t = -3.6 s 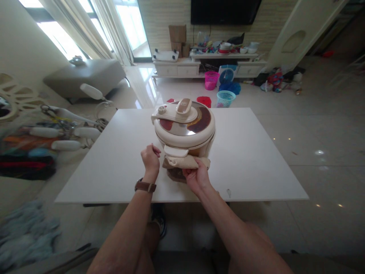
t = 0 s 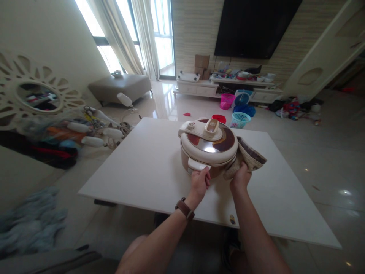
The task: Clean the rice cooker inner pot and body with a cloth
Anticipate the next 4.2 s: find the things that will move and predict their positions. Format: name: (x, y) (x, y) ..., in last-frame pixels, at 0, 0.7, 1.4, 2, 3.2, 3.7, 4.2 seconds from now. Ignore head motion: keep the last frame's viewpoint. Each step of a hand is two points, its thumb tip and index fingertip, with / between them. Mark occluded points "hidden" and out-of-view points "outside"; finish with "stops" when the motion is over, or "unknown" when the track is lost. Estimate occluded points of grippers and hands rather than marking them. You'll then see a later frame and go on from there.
cream and brown rice cooker: (209, 148) (202, 146) (203, 145) (210, 146) (211, 147) (211, 147) (217, 149)
beige and brown patterned cloth: (246, 158) (237, 152) (238, 155) (233, 162) (235, 149) (212, 157) (227, 172)
left hand: (207, 164)/(208, 179) (193, 161)/(191, 174) (192, 160)/(192, 174) (193, 161)/(191, 174) (175, 160)/(180, 169) (166, 162)/(169, 169) (178, 156)/(180, 164)
right hand: (242, 162)/(241, 158) (229, 161)/(229, 155) (229, 160)/(227, 158) (229, 164)/(229, 160) (224, 158)/(228, 145) (201, 172)/(202, 163) (222, 172)/(221, 169)

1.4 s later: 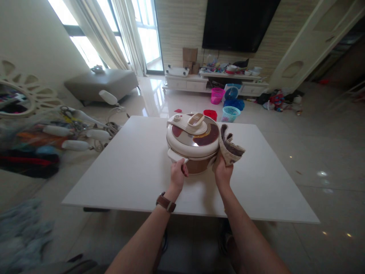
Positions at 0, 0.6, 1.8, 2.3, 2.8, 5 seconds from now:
cream and brown rice cooker: (193, 142) (203, 142) (200, 143) (200, 143) (207, 145) (205, 144)
beige and brown patterned cloth: (229, 149) (225, 156) (225, 144) (204, 153) (220, 166) hidden
left hand: (184, 158)/(184, 171) (185, 158)/(184, 171) (167, 158)/(172, 167) (158, 162)/(161, 168) (169, 155)/(172, 163) (170, 153)/(169, 162)
right hand: (220, 155)/(219, 153) (221, 159)/(221, 155) (216, 153)/(219, 140) (194, 169)/(195, 160) (215, 167)/(214, 164) unknown

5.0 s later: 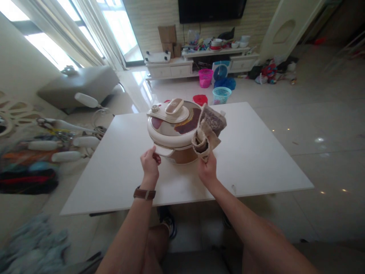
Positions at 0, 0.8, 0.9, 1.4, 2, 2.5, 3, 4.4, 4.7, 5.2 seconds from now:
beige and brown patterned cloth: hidden (214, 147) (212, 146) (210, 146) (205, 130) (202, 121) (177, 130) (207, 154) (188, 166) (191, 163)
left hand: (155, 147)/(156, 156) (153, 147)/(158, 154) (153, 147)/(158, 154) (153, 147)/(158, 154) (154, 147)/(159, 154) (153, 146)/(160, 155) (151, 149)/(159, 154) (160, 148)/(164, 155) (160, 148)/(164, 157) (161, 147)/(161, 159)

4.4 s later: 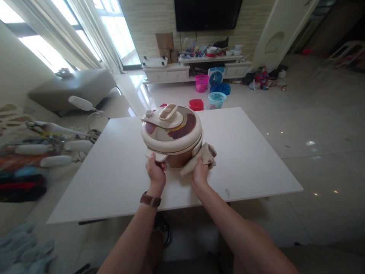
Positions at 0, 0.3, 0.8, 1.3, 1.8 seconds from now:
beige and brown patterned cloth: (201, 158) (183, 171) (185, 168) (174, 171) (192, 179)
right hand: (201, 156)/(203, 152) (184, 167)/(185, 163) (174, 172)/(172, 165) (166, 172)/(164, 165) (201, 167)/(197, 164)

